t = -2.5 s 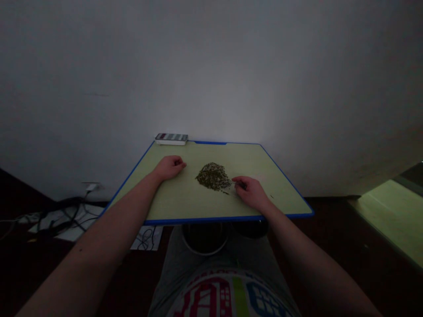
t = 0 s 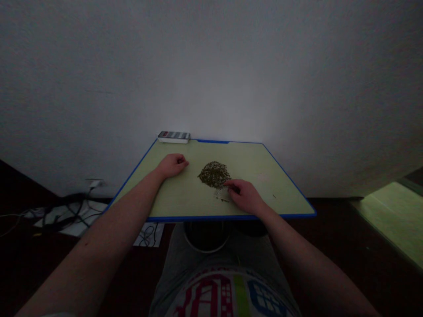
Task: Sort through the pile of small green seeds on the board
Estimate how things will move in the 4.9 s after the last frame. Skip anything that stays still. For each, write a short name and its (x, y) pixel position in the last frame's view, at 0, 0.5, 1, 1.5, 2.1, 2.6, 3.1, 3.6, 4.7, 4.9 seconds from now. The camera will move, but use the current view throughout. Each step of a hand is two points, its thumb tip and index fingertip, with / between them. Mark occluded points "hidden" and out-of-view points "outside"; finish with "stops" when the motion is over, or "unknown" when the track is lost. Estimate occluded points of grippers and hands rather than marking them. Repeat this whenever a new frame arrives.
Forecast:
clear plastic scraper: (224, 193) (214, 207) (212, 211) (199, 207) (239, 199) (243, 191) (241, 188) (235, 190) (241, 191) (240, 188)
right hand: (230, 190)/(223, 185) (223, 203)/(215, 198) (221, 207)/(213, 202) (208, 202)/(197, 198) (244, 199)/(240, 192) (248, 190)/(245, 185) (246, 188)/(243, 183) (241, 189)/(237, 183) (245, 188)/(241, 182) (245, 187)/(242, 181)

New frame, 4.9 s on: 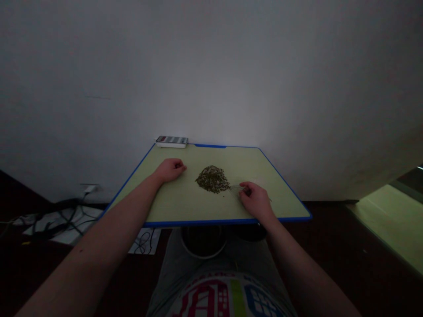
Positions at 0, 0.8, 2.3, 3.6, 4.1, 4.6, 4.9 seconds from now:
clear plastic scraper: (237, 192) (239, 191) (248, 187) (253, 184) (241, 187) (237, 187) (238, 190)
right hand: (242, 191)/(239, 185) (244, 190)/(241, 184) (253, 186)/(250, 181) (257, 183)/(255, 179) (245, 187)/(242, 181) (242, 187)/(239, 181) (243, 190)/(240, 185)

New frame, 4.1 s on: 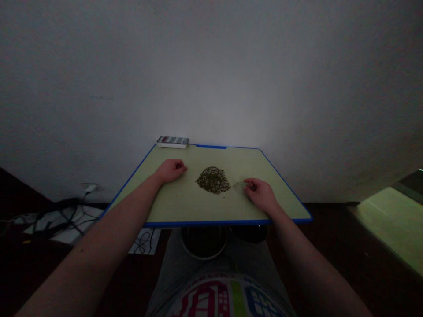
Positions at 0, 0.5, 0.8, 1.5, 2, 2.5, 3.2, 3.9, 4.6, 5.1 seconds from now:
clear plastic scraper: (241, 188) (237, 188) (238, 190) (240, 190) (258, 187) (238, 186) (236, 189) (236, 194) (249, 188) (244, 178)
right hand: (245, 187)/(243, 182) (243, 188)/(239, 182) (244, 191)/(240, 185) (245, 191)/(242, 185) (262, 186)/(261, 181) (243, 186)/(240, 180) (242, 190)/(238, 184) (242, 194)/(237, 188) (254, 187)/(252, 182) (247, 177)/(244, 172)

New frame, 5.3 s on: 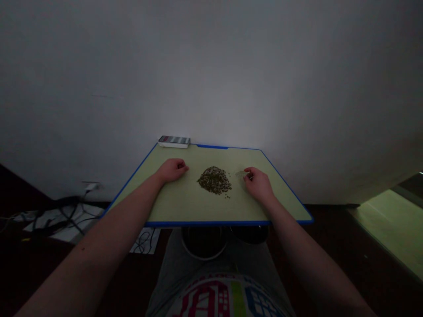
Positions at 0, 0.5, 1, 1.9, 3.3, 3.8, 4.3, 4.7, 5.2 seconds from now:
clear plastic scraper: (242, 177) (243, 190) (240, 190) (236, 191) (216, 212) (212, 217) (213, 219) (214, 218) (223, 212)
right hand: (245, 177)/(243, 171) (249, 189)/(245, 184) (247, 189)/(242, 184) (243, 192)/(238, 187) (224, 211)/(218, 205) (221, 216)/(214, 209) (222, 219)/(213, 213) (224, 219)/(215, 212) (232, 214)/(228, 214)

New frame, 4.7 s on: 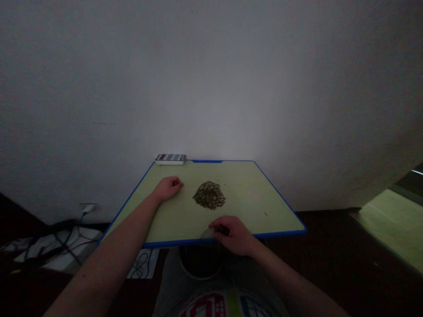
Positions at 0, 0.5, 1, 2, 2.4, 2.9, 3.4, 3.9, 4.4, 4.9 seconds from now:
clear plastic scraper: (209, 235) (217, 228) (238, 205) (242, 200) (243, 194) (230, 194) (230, 195) (238, 194) (254, 188) (230, 172)
left hand: (183, 184)/(179, 188) (181, 179)/(177, 184) (183, 175)/(178, 179) (184, 179)/(178, 183) stops
right hand: (218, 235)/(210, 229) (226, 230)/(222, 230) (244, 213)/(236, 206) (247, 207)/(241, 202) (249, 201)/(243, 196) (236, 200)/(229, 194) (235, 201)/(229, 195) (243, 199)/(237, 194) (259, 191)/(257, 186) (235, 172)/(232, 170)

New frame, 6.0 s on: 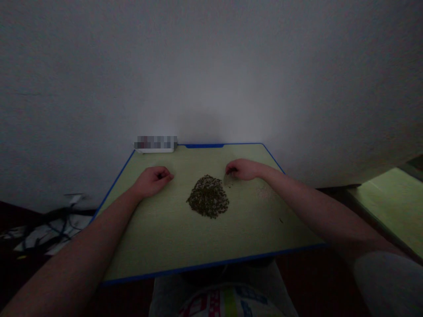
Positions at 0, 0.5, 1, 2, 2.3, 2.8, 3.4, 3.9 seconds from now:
clear plastic scraper: (229, 179) (236, 188) (238, 200) (237, 208) (238, 212) (239, 212) (256, 210) (247, 205)
right hand: (234, 175)/(226, 176) (245, 188)/(236, 181) (249, 200)/(239, 193) (248, 208)/(237, 201) (249, 213)/(237, 207) (249, 213)/(239, 209) (262, 208)/(253, 200) (254, 206)/(246, 198)

